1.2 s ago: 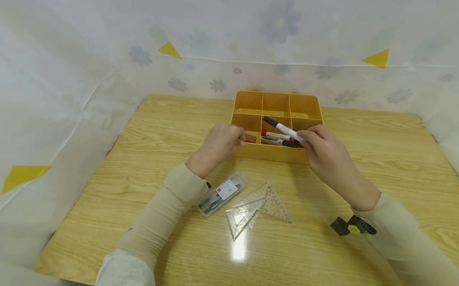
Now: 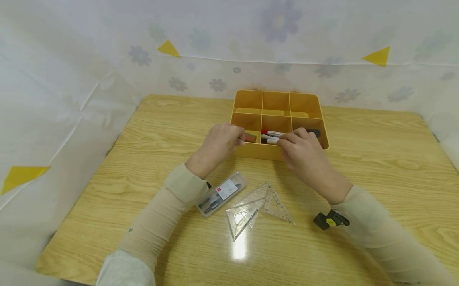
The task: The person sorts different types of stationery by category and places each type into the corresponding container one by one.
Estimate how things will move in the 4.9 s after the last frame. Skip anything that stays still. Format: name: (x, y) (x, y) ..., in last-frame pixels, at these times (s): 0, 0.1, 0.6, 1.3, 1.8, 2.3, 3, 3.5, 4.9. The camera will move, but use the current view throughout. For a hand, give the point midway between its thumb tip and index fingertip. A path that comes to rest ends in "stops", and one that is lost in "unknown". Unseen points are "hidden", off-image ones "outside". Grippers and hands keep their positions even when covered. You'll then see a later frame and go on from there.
clear set square with dark markings: (241, 217) (241, 217) (241, 217) (241, 217) (240, 217) (242, 219) (244, 216) (245, 215) (273, 175)
right hand: (281, 146) (281, 146) (283, 150) (271, 189) (255, 210) (252, 216) (251, 212) (252, 211) (279, 176)

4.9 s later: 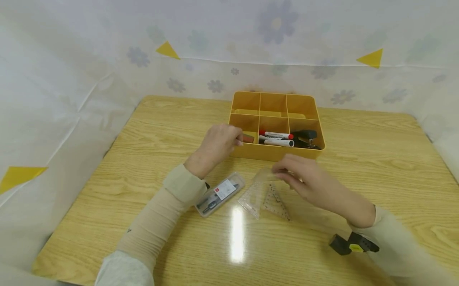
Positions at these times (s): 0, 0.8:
clear set square with dark markings: (271, 175) (299, 119)
right hand: (277, 175) (305, 123)

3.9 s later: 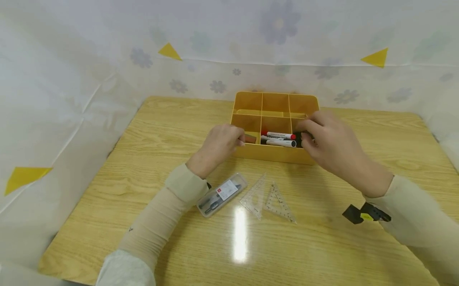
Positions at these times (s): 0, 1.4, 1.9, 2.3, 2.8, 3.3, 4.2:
small clear stencil set square: (278, 205) (273, 204) (273, 206) hidden hidden hidden (293, 155)
right hand: (304, 134) (276, 208) (275, 203) (278, 200) (282, 198) (287, 195) (310, 157)

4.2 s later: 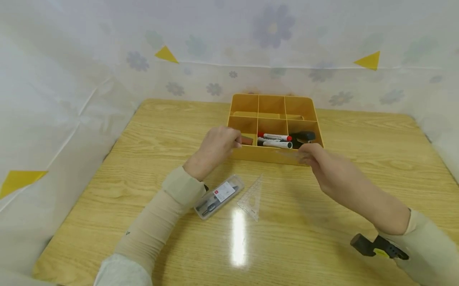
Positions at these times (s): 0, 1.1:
small clear stencil set square: (288, 156) (303, 111)
right hand: (305, 157) (311, 112)

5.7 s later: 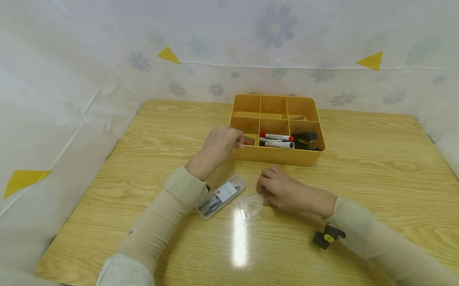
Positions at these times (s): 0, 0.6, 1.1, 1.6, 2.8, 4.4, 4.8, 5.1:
clear set square with faint markings: (250, 206) (248, 206) (251, 203) (251, 203) (250, 204) (263, 179) (277, 143) (286, 128)
right hand: (264, 198) (255, 202) (256, 201) (252, 202) (256, 209) (267, 174) (283, 144) (290, 129)

